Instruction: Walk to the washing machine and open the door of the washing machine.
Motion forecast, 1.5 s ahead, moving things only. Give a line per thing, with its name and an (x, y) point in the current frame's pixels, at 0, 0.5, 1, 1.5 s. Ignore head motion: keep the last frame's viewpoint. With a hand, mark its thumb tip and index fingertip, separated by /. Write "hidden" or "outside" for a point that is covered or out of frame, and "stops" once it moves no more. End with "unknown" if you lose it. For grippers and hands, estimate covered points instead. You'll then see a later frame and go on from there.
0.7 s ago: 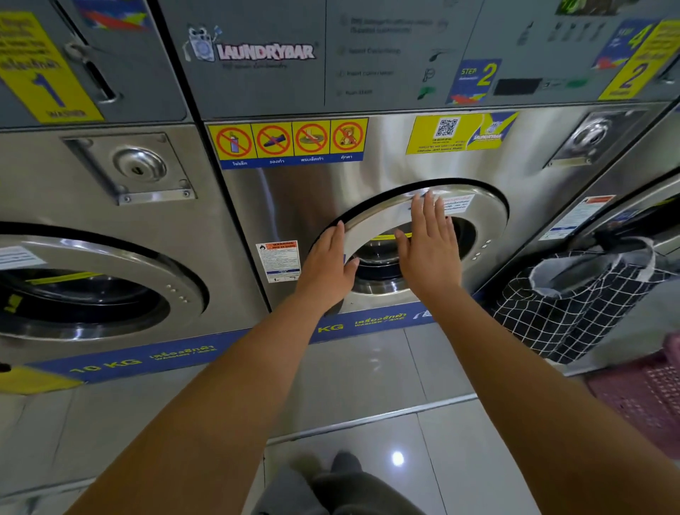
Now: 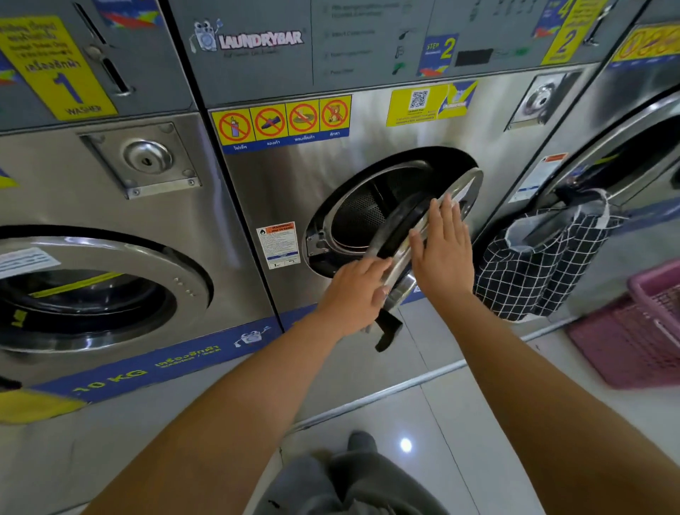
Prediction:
round steel washing machine door: (425, 242) (473, 276) (536, 275) (558, 279)
left hand: (385, 284)/(389, 254) (444, 290)/(448, 253) (526, 292)/(534, 252) (515, 279)/(512, 242)
right hand: (417, 229)/(439, 200) (493, 268)/(507, 237) (586, 278)/(595, 247) (601, 266)/(631, 234)

